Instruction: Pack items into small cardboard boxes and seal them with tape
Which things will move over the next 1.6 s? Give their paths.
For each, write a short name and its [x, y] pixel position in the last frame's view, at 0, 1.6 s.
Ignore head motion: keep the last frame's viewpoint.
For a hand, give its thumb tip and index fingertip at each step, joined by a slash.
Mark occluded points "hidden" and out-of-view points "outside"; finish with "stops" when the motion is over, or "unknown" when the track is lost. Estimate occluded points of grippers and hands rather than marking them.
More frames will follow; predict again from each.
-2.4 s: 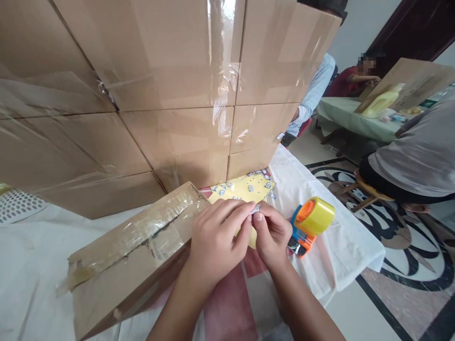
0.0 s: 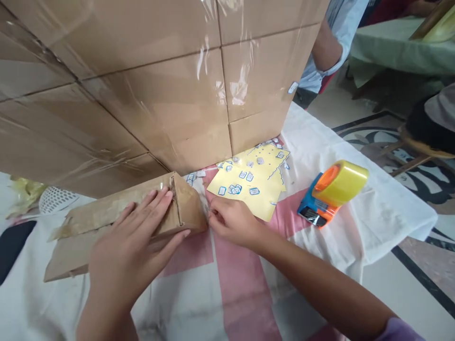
taped cardboard box: [128, 225] [152, 210]
right hand: [212, 212]/[218, 218] [197, 211]/[190, 207]

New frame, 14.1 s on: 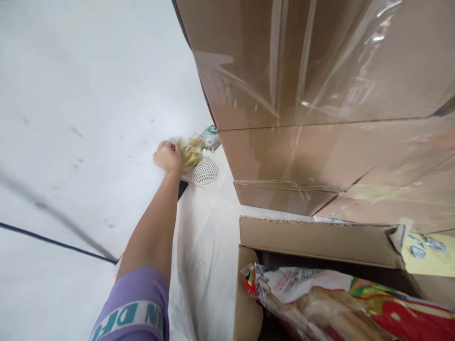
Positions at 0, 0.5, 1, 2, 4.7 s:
small cardboard box with loose flaps: [334, 275] [334, 275] [320, 295] [290, 246] [333, 289]
red and clear snack bag: [348, 305] [348, 305] [348, 305] [305, 247] outside
left hand: [177, 146]/[178, 149] [209, 267]/[223, 260] outside [235, 276]/[234, 268] outside/[313, 318]

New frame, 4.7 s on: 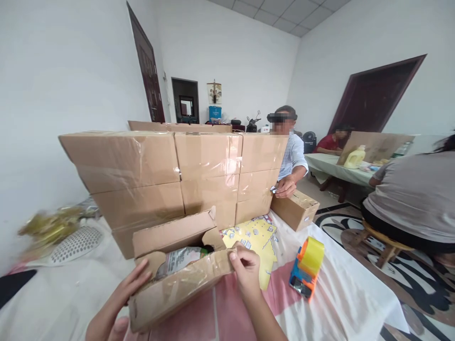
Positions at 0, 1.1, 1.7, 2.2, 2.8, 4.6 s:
small cardboard box with loose flaps: [181, 270] [204, 300] [210, 298] [212, 303] [215, 303] [215, 311]
left hand: [125, 311]/[147, 275] [158, 314]/[149, 274] [165, 306]/[179, 294] [240, 339]/[230, 290] [242, 329]/[229, 287] [218, 340]/[223, 297]
right hand: [231, 252]/[236, 271] [242, 252]/[238, 235] [240, 243]/[241, 257] [236, 252]/[231, 249] [238, 250]/[233, 251] [297, 267]/[292, 260]

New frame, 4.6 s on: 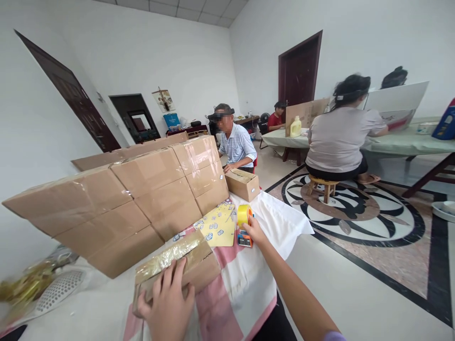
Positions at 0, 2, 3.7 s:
orange and blue tape dispenser with yellow tape: [245, 225] [244, 230] [218, 263]
left hand: [181, 284]/[183, 261] [243, 254]/[245, 264] outside
right hand: [241, 225]/[239, 222] [244, 214]/[245, 225] [222, 231]/[219, 245]

